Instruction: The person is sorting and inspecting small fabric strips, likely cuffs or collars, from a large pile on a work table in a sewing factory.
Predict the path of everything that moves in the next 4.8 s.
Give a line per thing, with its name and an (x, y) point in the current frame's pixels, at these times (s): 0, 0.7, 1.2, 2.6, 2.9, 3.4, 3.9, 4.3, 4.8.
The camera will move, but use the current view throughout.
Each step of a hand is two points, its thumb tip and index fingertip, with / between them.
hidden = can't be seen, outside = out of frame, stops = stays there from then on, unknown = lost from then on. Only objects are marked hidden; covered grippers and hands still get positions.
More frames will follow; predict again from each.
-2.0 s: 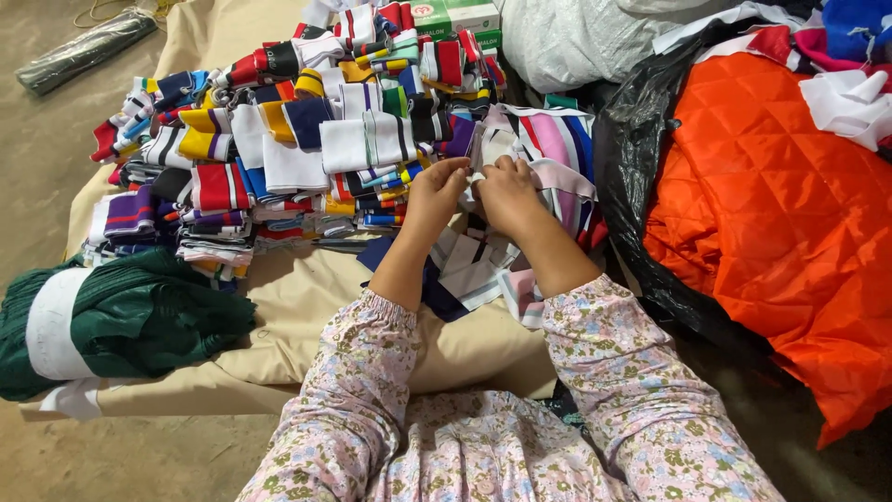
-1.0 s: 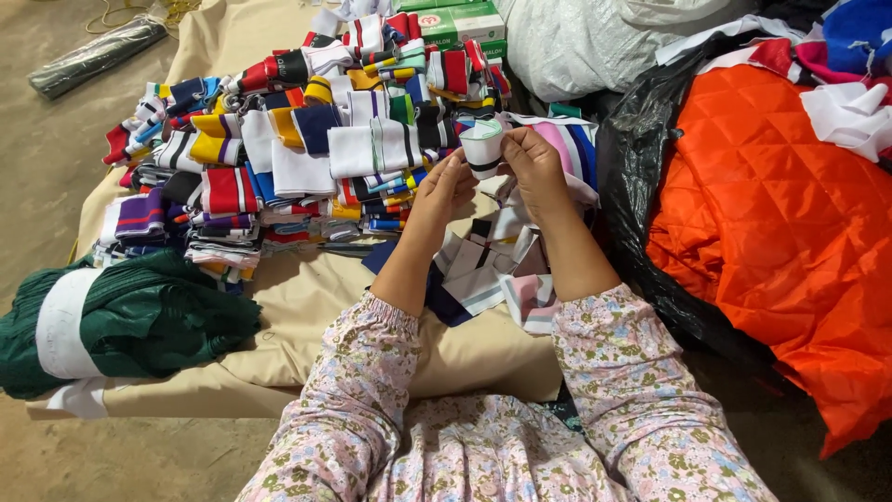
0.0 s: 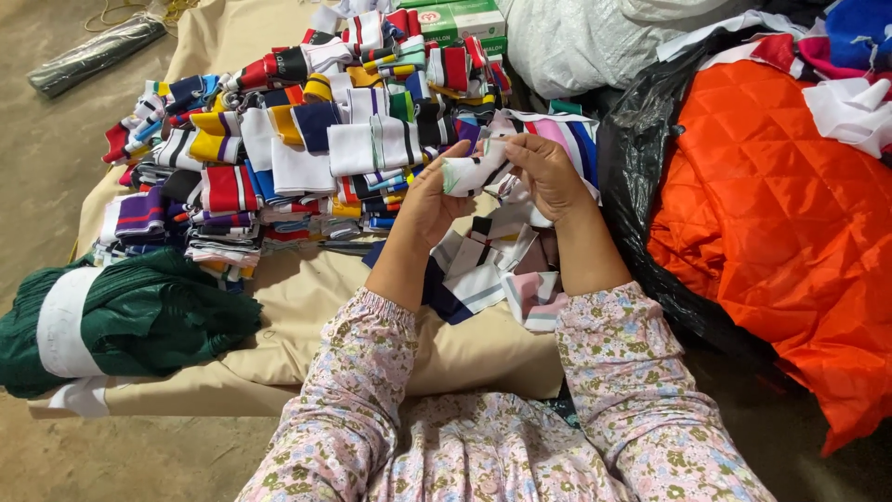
white fabric strip with black stripe: (474, 170) (460, 205) (479, 195) (460, 187) (485, 185) (491, 177) (493, 178) (464, 185) (464, 178)
left hand: (455, 170)/(464, 144) (450, 163)/(456, 139) (460, 164)/(483, 156) (451, 163)/(455, 144) (469, 185)/(477, 149) (486, 190)/(492, 194) (486, 188)/(492, 204) (450, 161)/(468, 167) (455, 162)/(465, 156)
right hand: (499, 141)/(499, 144) (462, 186)/(458, 165) (500, 155)/(499, 163) (495, 172)/(486, 164) (505, 154)/(496, 142) (507, 141)/(504, 127) (512, 137)/(509, 125) (477, 186)/(467, 178) (484, 185)/(466, 175)

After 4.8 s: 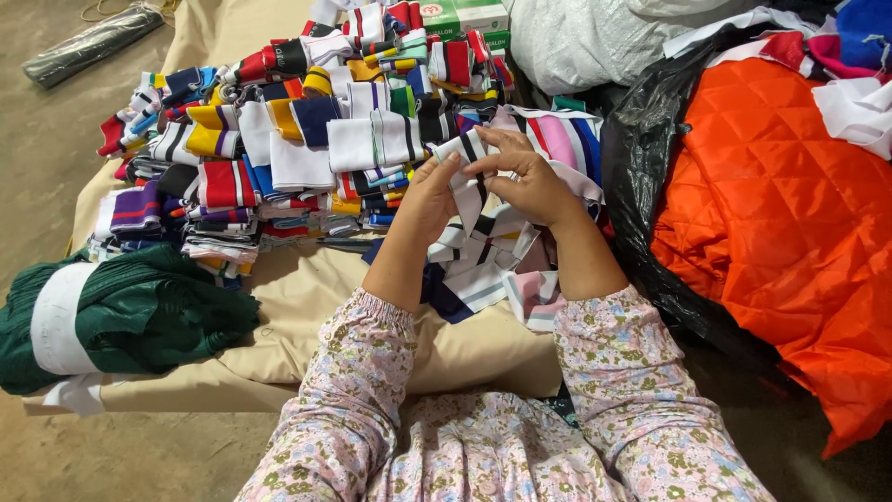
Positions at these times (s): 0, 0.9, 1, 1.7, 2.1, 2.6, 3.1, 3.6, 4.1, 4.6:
white fabric strip with black stripe: (466, 174) (500, 168) (499, 168) (496, 159) (474, 177) (466, 175) (494, 161) (490, 170) (472, 182) (472, 170)
left hand: (457, 158)/(467, 152) (490, 174)/(502, 174) (483, 180)/(493, 193) (501, 178)/(506, 191) (467, 163)/(477, 174) (453, 151)/(469, 146) (480, 159)/(487, 139) (490, 167)/(501, 184) (444, 159)/(463, 152) (457, 152)/(469, 151)
right hand: (486, 181)/(468, 171) (502, 134)/(500, 127) (499, 133)/(498, 126) (497, 141)/(498, 135) (471, 170)/(470, 156) (495, 171)/(468, 131) (509, 129)/(501, 138) (493, 141)/(489, 145) (483, 178)/(465, 161) (498, 154)/(483, 119)

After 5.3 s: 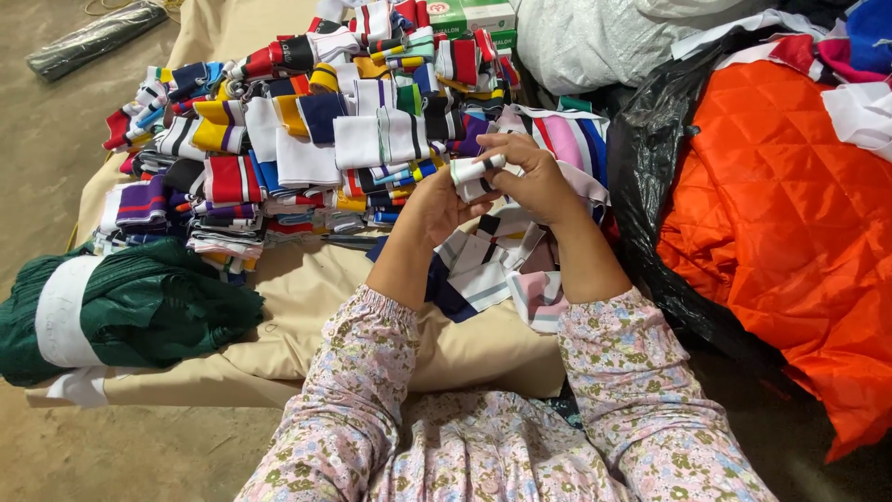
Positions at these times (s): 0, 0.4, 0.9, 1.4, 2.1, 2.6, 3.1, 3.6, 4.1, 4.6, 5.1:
white fabric strip with black stripe: (475, 177) (475, 170) (324, 106) (295, 89) stops
plain white fabric strip: hidden hidden hidden hidden (508, 164) (513, 169) (499, 168) (531, 222) (548, 280) (540, 272) (540, 272)
white fabric strip with yellow stripe: hidden hidden hidden hidden hidden hidden hidden hidden hidden (545, 186) (542, 163)
left hand: (467, 161)/(483, 169) (465, 162)/(472, 157) (331, 98)/(333, 87) (285, 83)/(261, 46) (416, 106)/(410, 75) (488, 182)/(491, 160) (507, 187)/(508, 165) (518, 233)/(525, 240) (546, 283)/(553, 290) (508, 193)/(516, 181) (490, 182)/(494, 161)
right hand: (484, 175)/(477, 161) (505, 169)/(478, 142) (506, 161)/(491, 134) (505, 154)/(488, 128) (520, 154)/(514, 152) (530, 176)/(529, 180) (489, 163)/(492, 156) (554, 179)/(527, 181) (520, 182)/(512, 155) (558, 174)/(536, 173) (540, 142)/(531, 141)

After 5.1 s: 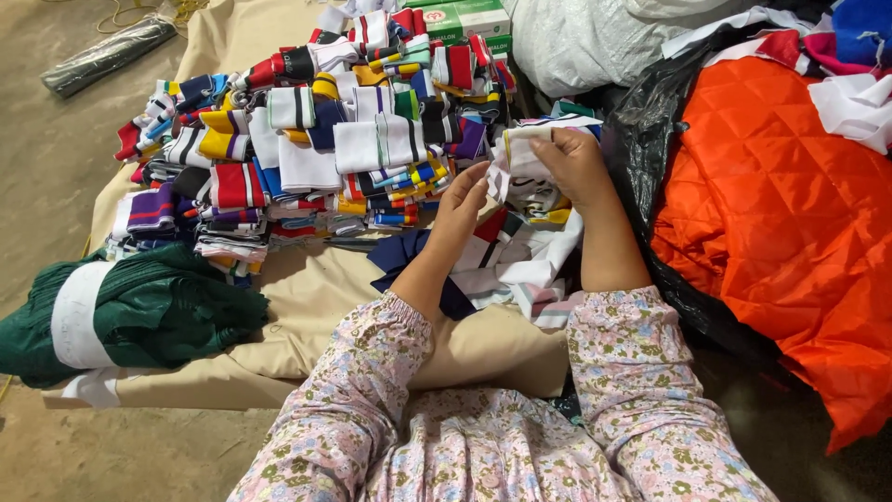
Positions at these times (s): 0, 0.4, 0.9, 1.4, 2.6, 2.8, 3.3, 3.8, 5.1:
white fabric strip with yellow stripe: (527, 165) (521, 186) (541, 177) (522, 202) (510, 229) stops
white fabric strip with red stripe: (498, 181) (500, 162) (515, 153) (460, 161) (466, 171) (449, 191) (476, 192) (486, 211) (480, 195)
left hand: (483, 185)/(488, 164) (500, 189)/(504, 171) (487, 177)/(493, 156) (432, 161)/(451, 151) (390, 147)/(413, 126) (418, 152)/(438, 128) (444, 166)/(464, 145) (500, 200)/(493, 165) (459, 152)/(470, 119)
right hand: (531, 144)/(523, 143) (536, 141)/(523, 138) (576, 115)/(557, 116) (527, 145)/(529, 114) (557, 129)/(560, 112) (528, 173)/(501, 137) (496, 164)/(492, 161) (489, 168)/(485, 166) (498, 146)/(496, 152)

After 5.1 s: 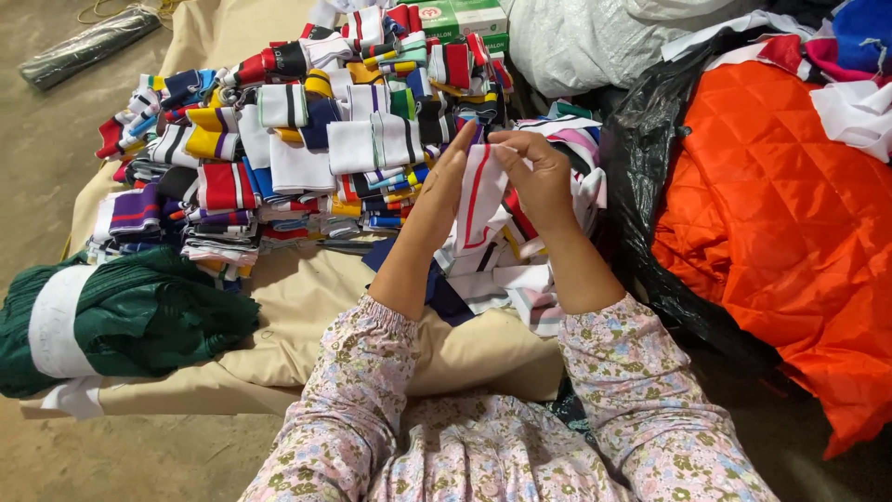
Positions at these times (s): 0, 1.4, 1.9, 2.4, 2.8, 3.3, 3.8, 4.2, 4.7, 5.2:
white fabric strip with red stripe: (478, 195) (462, 163) (463, 180) (508, 187) (490, 194) (494, 191) (499, 189) (494, 190) (501, 189) (478, 204)
left hand: (457, 152)/(468, 119) (435, 148)/(450, 143) (466, 161)/(464, 150) (493, 237)/(509, 225) (506, 189)/(483, 148) (499, 188)/(505, 184) (501, 195)/(510, 201) (499, 186)/(504, 196) (502, 190)/(510, 200) (471, 163)/(485, 180)
right hand: (496, 147)/(494, 152) (480, 168)/(484, 179) (481, 184)/(484, 204) (532, 132)/(527, 141) (486, 162)/(485, 146) (508, 147)/(502, 143) (519, 139)/(521, 134) (510, 142)/(510, 137) (525, 134)/(523, 130) (484, 168)/(487, 159)

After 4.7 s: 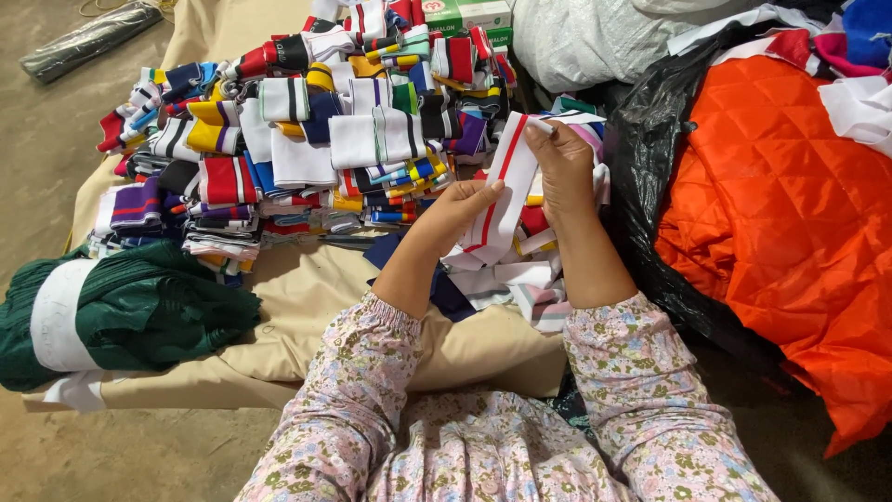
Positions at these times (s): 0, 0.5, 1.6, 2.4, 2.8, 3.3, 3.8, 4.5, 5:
white fabric strip with red stripe: (505, 184) (480, 199) (491, 182) (477, 187) (471, 192) (492, 170) (498, 165) (475, 174) (484, 167)
left hand: (505, 185)/(513, 196) (474, 158)/(488, 175) (494, 168)/(496, 140) (475, 160)/(482, 178) (455, 153)/(471, 150) (478, 159)/(483, 139) (492, 174)/(500, 182) (464, 154)/(479, 158) (478, 166)/(485, 154)
right hand: (529, 129)/(527, 124) (488, 163)/(490, 153) (506, 139)/(504, 133) (477, 173)/(480, 158) (489, 180)/(468, 164) (496, 146)/(493, 144) (507, 145)/(505, 147) (498, 175)/(474, 161) (488, 149)/(490, 160)

